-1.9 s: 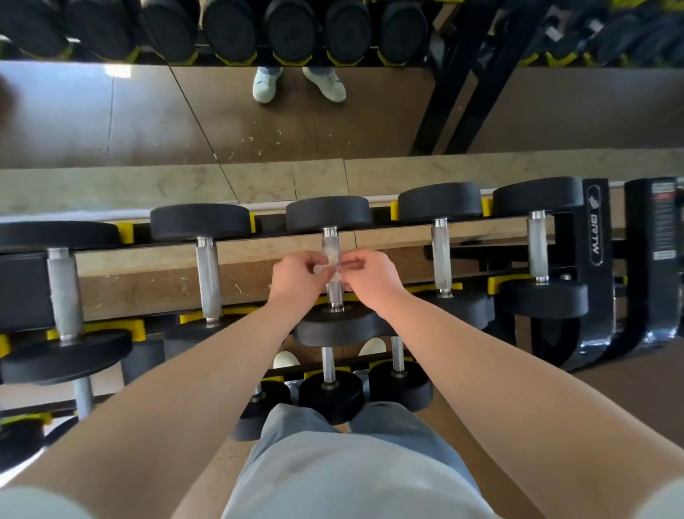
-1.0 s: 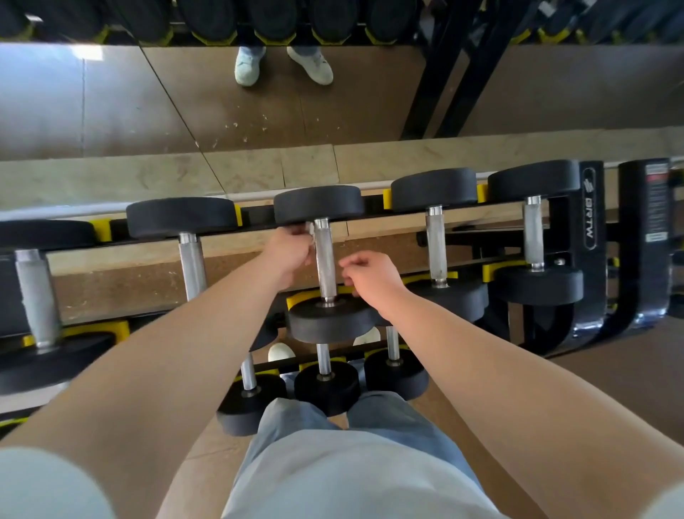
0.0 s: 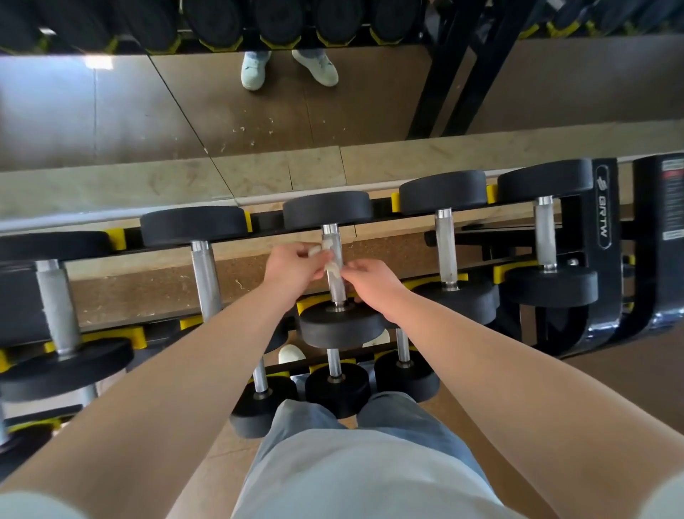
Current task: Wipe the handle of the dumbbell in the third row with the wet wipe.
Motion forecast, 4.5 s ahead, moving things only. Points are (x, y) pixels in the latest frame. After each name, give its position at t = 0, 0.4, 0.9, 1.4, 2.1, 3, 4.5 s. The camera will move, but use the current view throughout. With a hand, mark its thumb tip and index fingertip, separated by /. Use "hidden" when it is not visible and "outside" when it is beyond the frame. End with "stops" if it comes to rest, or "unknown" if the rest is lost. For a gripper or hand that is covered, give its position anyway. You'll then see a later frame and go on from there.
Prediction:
white wet wipe: (327, 257) (333, 297) (330, 260) (321, 264) (336, 252) (355, 297) (364, 286)
left hand: (329, 249)/(323, 252) (343, 299)/(327, 306) (338, 275)/(330, 285) (331, 274)/(334, 270) (325, 296)/(333, 280) (327, 284)/(329, 274) (361, 271)/(359, 264)
right hand: (341, 267)/(339, 264) (348, 282)/(338, 281) (341, 258)/(341, 246) (330, 263)/(322, 245) (342, 251)/(340, 246) (355, 289)/(348, 295) (362, 281)/(359, 263)

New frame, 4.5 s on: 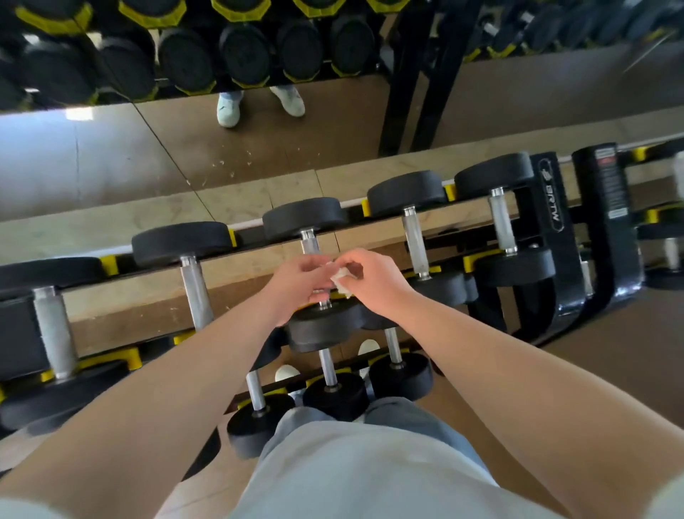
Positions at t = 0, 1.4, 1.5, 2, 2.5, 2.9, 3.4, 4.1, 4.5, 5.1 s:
white wet wipe: (342, 279) (432, 260) (429, 251) (435, 261) (432, 264) (428, 254) (427, 252) (427, 249) (429, 245) (430, 260)
left hand: (337, 265)/(336, 261) (421, 248)/(409, 240) (421, 247)/(409, 241) (421, 250)/(409, 240) (419, 249)/(406, 241) (419, 249)/(407, 240) (419, 249)/(409, 243) (416, 251)/(411, 245) (417, 253)/(411, 246) (419, 256)/(413, 248)
right hand: (340, 275)/(335, 260) (435, 267)/(427, 263) (431, 256)/(421, 246) (436, 264)/(431, 264) (430, 262)/(421, 265) (426, 253)/(415, 253) (421, 251)/(409, 248) (424, 247)/(414, 245) (427, 248)/(429, 249) (429, 262)/(436, 263)

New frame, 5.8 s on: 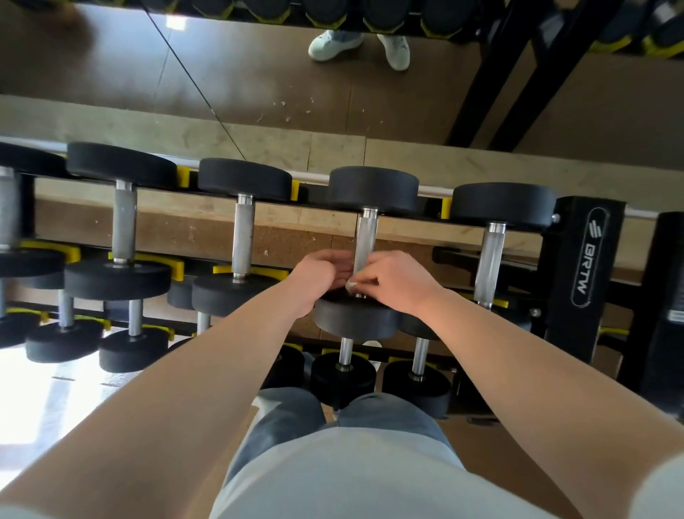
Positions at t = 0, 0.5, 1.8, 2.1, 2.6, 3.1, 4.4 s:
white wet wipe: (352, 287) (351, 272) (344, 260) (347, 237) (349, 278) (347, 281) (378, 240)
left hand: (338, 270)/(350, 259) (344, 272)/(353, 256) (342, 259)/(342, 250) (356, 238)/(346, 226) (347, 281)/(347, 283) (347, 275)/(352, 270) (361, 233)/(375, 229)
right hand: (350, 285)/(347, 278) (350, 269)/(347, 262) (345, 254)/(347, 259) (358, 246)/(352, 234) (379, 263)/(370, 256) (388, 274)/(380, 259) (389, 267)/(378, 259)

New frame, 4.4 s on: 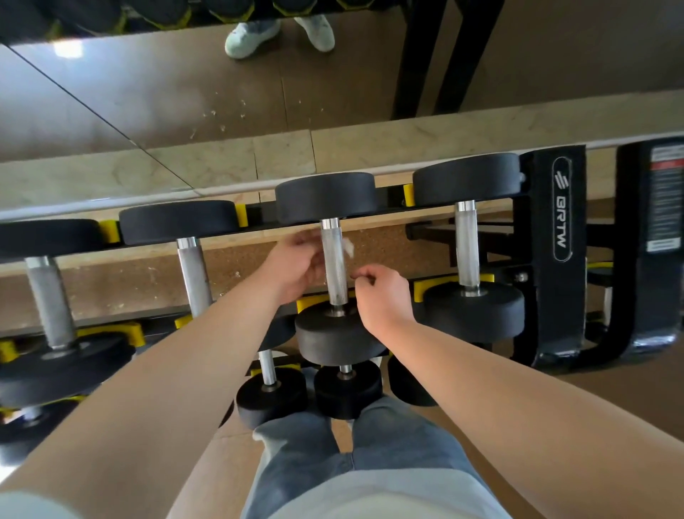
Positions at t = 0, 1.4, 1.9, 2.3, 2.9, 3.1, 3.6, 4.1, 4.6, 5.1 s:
white wet wipe: (346, 247) (334, 262) (321, 285) (359, 262) (352, 275) (350, 279) stops
left hand: (326, 245)/(340, 236) (321, 263)/(333, 258) (318, 293)/(323, 281) (327, 274)/(320, 262) (328, 283)/(326, 270) (327, 282)/(324, 269) (326, 277)/(324, 263) (320, 268)/(321, 249) (317, 273)/(322, 273) (286, 275)/(288, 266)
right hand: (365, 274)/(352, 268) (364, 274)/(352, 268) (356, 272)/(348, 261) (358, 261)/(361, 245) (344, 275)/(330, 270) (345, 284)/(332, 279) (355, 292)/(343, 285) (354, 299)/(345, 288) (355, 295)/(346, 292) (353, 291)/(342, 286)

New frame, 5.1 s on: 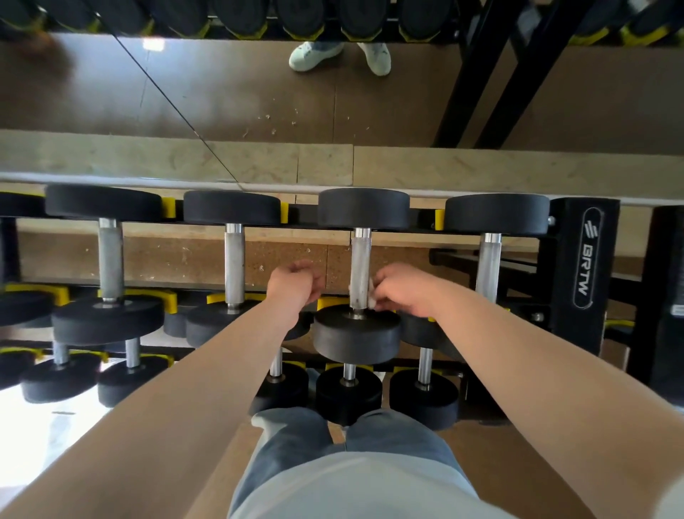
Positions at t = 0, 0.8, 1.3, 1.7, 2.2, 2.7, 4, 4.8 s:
white wet wipe: (372, 291) (373, 305) (363, 298) (352, 285) (372, 304) (359, 288) (357, 278) (351, 299)
left hand: (314, 272)/(317, 264) (321, 277)/(334, 264) (332, 270)/(329, 277) (325, 277)/(332, 263) (328, 275)/(328, 260) (337, 277)/(339, 262) (351, 273)/(353, 268) (353, 292)/(349, 288)
right hand: (373, 299)/(363, 292) (375, 308)/(368, 307) (363, 306)/(362, 294) (358, 287)/(347, 277) (369, 297)/(369, 308) (370, 292)/(355, 284) (355, 279)/(353, 264) (373, 296)/(365, 287)

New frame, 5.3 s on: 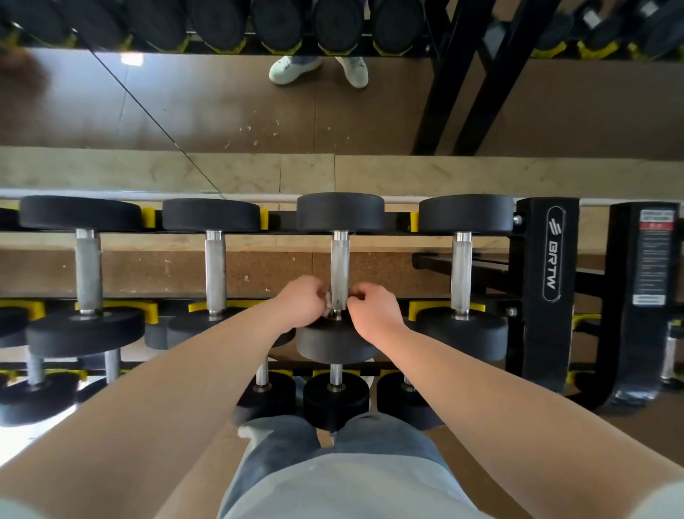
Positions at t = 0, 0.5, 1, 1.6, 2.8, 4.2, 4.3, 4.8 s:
white wet wipe: (327, 303) (327, 304) (329, 298) (346, 273) (390, 339) (487, 292) (481, 284) (473, 263)
left hand: (319, 299)/(327, 296) (319, 298)/(329, 298) (331, 294)/(343, 284) (353, 274)/(345, 275) (401, 337)/(397, 324) (485, 294)/(495, 278) (478, 288)/(481, 267) (456, 295)/(452, 276)
right hand: (351, 296)/(341, 295) (353, 295)/(343, 295) (360, 295)/(350, 290) (357, 295)/(347, 292) (399, 334)/(395, 327) (489, 282)/(478, 278) (487, 282)/(483, 273) (473, 266)/(473, 252)

